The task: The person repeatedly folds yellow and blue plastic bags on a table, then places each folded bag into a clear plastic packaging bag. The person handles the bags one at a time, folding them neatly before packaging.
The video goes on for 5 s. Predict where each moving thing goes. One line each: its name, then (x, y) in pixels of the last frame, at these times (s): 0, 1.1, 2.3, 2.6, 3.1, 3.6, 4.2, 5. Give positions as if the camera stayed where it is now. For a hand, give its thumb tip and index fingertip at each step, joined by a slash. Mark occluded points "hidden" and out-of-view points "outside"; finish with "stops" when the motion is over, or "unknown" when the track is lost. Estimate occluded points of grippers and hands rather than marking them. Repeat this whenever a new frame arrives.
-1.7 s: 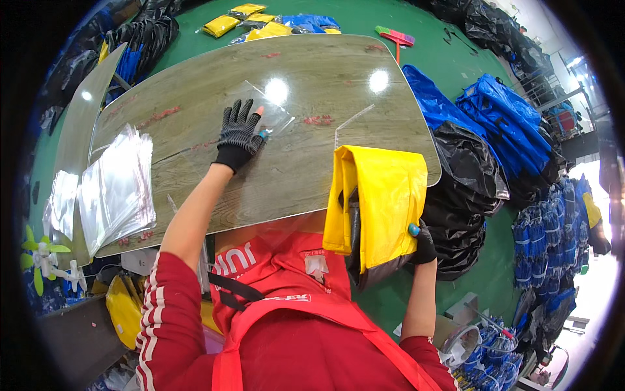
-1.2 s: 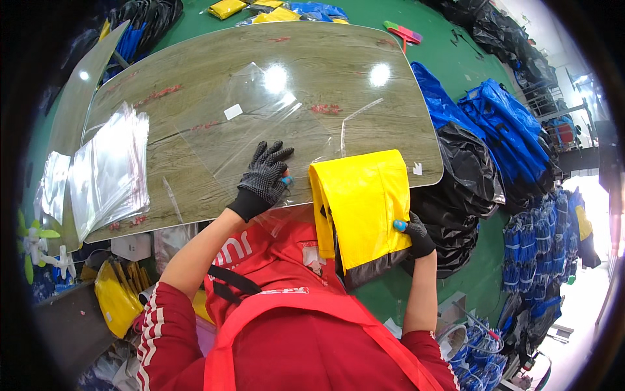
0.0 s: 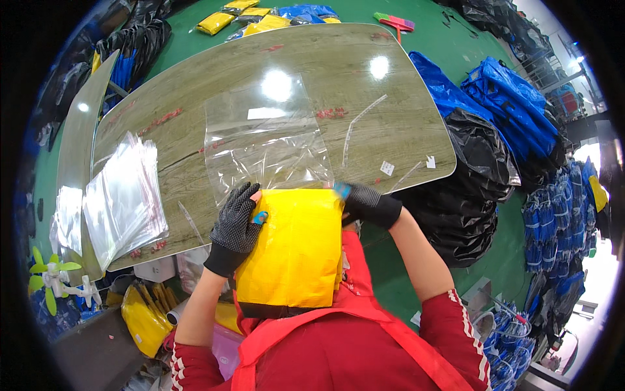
folded yellow and black bag: (291, 250) (290, 251) (303, 249) (303, 249) (306, 247) (300, 253) (293, 253) (300, 228)
clear plastic packaging bag: (266, 142) (285, 153) (303, 182) (307, 180) (304, 204) (303, 219) (293, 244) (300, 232)
left hand: (262, 213)/(260, 191) (250, 212)/(227, 190) (278, 279)/(270, 260) (281, 279)/(275, 263) (286, 296)/(282, 272) (283, 285)/(280, 250) (262, 266)/(259, 233) (244, 201)/(236, 166)
right hand: (330, 184)/(323, 195) (319, 239)/(316, 200) (330, 273)/(338, 268) (328, 263)/(333, 235) (343, 276)/(341, 239) (336, 273)/(330, 245) (322, 283)/(319, 252) (343, 145)/(334, 136)

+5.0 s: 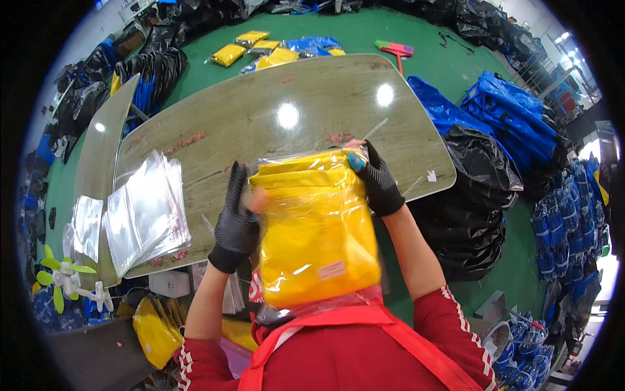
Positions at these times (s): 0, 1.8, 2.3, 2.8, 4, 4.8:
folded yellow and black bag: (314, 233) (304, 244) (300, 247) (302, 242) (294, 253) hidden
clear plastic packaging bag: (314, 237) (300, 229) (296, 232) (299, 229) (292, 246) hidden
blue and black bag: (463, 132) (463, 132) (463, 132) (463, 132) (463, 132) (491, 75)
thin peel-off adhesive backing strip: hidden hidden (257, 161) (385, 93) hidden hidden
left hand: (265, 210)/(259, 179) (248, 180)/(255, 185) (247, 168)/(255, 165) (239, 165)/(252, 168) (257, 231)/(251, 215) (375, 184)/(373, 172)
right hand: (350, 160)/(341, 154) (330, 165)/(334, 170) (264, 158)/(259, 156) (396, 67)/(398, 70) (419, 161)/(422, 145) (487, 105)/(488, 97)

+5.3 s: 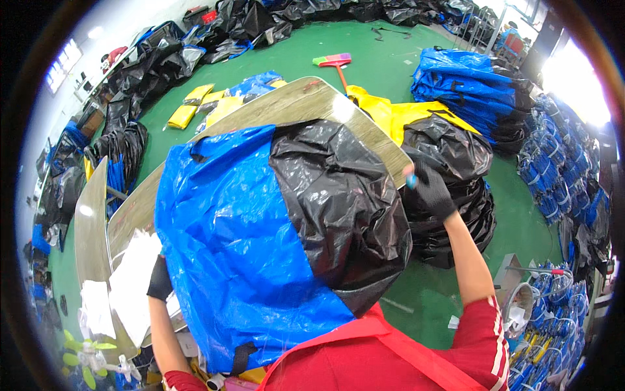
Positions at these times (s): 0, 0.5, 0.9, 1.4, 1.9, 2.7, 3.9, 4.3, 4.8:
blue and black bag: (278, 230) (270, 232) (270, 225) (254, 223) (259, 224) (276, 218) (259, 226) (258, 221) (275, 218)
left hand: (180, 262)/(177, 248) (165, 284)/(158, 282) (284, 292)/(289, 274) (353, 307)/(361, 281) (312, 230)/(311, 212) (170, 204)/(157, 212) (236, 346)/(214, 336) (194, 350)/(183, 350) (231, 302)/(217, 282)
right hand: (404, 189)/(404, 186) (376, 149)/(383, 147) (362, 116)/(363, 118) (306, 148)/(310, 136) (343, 145)/(361, 154) (343, 170)/(337, 146) (347, 160)/(350, 137) (345, 160)/(347, 137) (339, 171)/(340, 149)

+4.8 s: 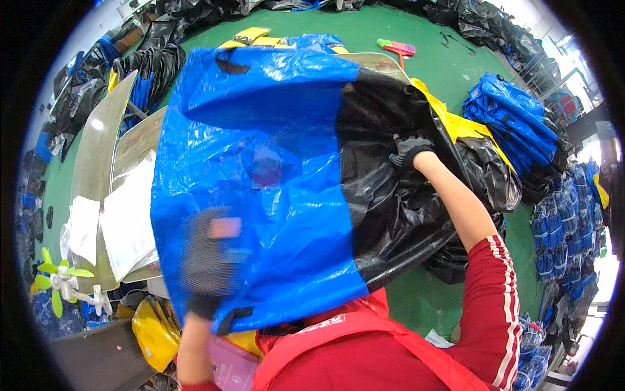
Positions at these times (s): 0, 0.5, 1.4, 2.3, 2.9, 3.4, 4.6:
blue and black bag: (312, 181) (317, 186) (331, 200) (325, 182) (337, 173) (316, 170) (325, 180)
left hand: (248, 259)/(240, 234) (365, 265)/(375, 257) (162, 130)/(157, 120) (341, 167)/(340, 136) (396, 196)/(388, 153) (363, 207)/(369, 180) (271, 208)/(260, 175)
right hand: (391, 156)/(397, 135) (363, 127)/(364, 108) (391, 189)/(375, 183) (396, 105)/(399, 92) (412, 252)/(402, 235) (372, 155)/(373, 153) (418, 170)/(431, 163)

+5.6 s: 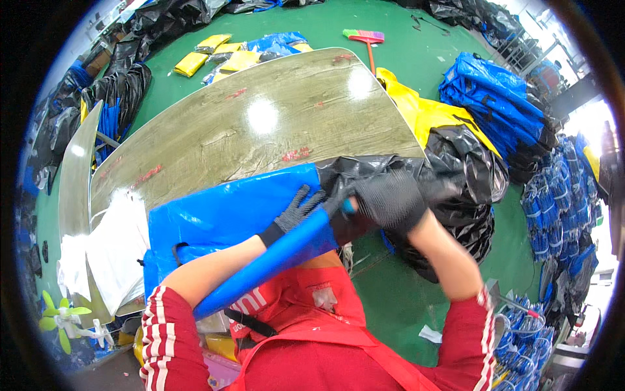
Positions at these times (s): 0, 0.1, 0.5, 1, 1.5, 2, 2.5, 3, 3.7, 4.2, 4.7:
blue and black bag: (288, 217) (291, 214) (288, 220) (302, 208) (299, 204) (303, 200) (253, 211) (253, 210) (295, 190) (293, 187) (317, 203)
left hand: (318, 236)/(330, 215) (318, 248)/(333, 228) (158, 262)/(168, 253) (166, 246)/(161, 240) (352, 212)/(344, 174) (365, 213)/(359, 175) (268, 215)/(266, 187) (170, 218)/(165, 217) (318, 201)/(327, 170) (305, 177)/(307, 154) (256, 208)/(266, 189)
right hand: (348, 205)/(355, 198) (332, 182)/(336, 174) (344, 162)/(354, 160) (352, 156)/(367, 157) (401, 161)/(401, 147) (402, 195)/(408, 183) (267, 236)/(274, 184) (235, 214)/(234, 188) (268, 248)/(264, 228) (313, 196)/(317, 158) (342, 205)/(338, 189)

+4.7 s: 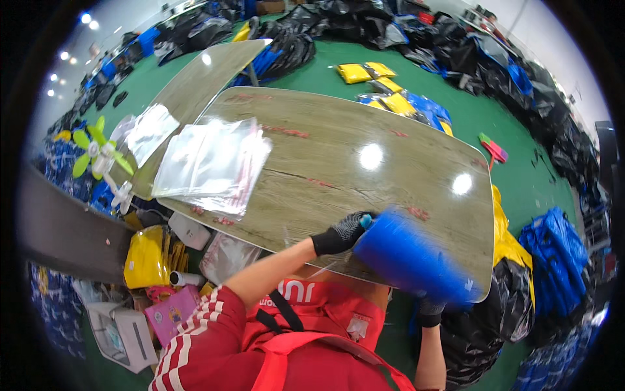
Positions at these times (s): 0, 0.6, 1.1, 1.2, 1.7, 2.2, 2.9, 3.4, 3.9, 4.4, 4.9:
blue and black bag: (412, 256) (375, 233) (374, 235) (375, 235) (340, 266) (325, 282) (321, 283) (327, 283) (348, 289) (356, 289) (349, 298)
clear plastic packaging bag: hidden (214, 159) (214, 158) (245, 162) (311, 184) (355, 183) (356, 199) (373, 208) (384, 222) (395, 224) (382, 226)
left hand: (371, 227)/(383, 219) (236, 161)/(230, 158) (233, 157)/(231, 155) (267, 174)/(267, 173) (318, 228)/(317, 225) (309, 255)/(319, 243) (305, 228)/(298, 214) (309, 234)/(311, 226) (358, 241)/(363, 226) (363, 243)/(367, 227) (313, 318)/(315, 287)
right hand: (426, 269)/(429, 257) (396, 252)/(406, 230) (396, 252)/(402, 232) (398, 252)/(409, 227) (367, 285)/(382, 254) (376, 241)/(371, 243) (387, 264)/(381, 268) (380, 285)/(380, 283) (337, 313)/(349, 298) (343, 327)/(351, 311) (372, 324)/(381, 299)

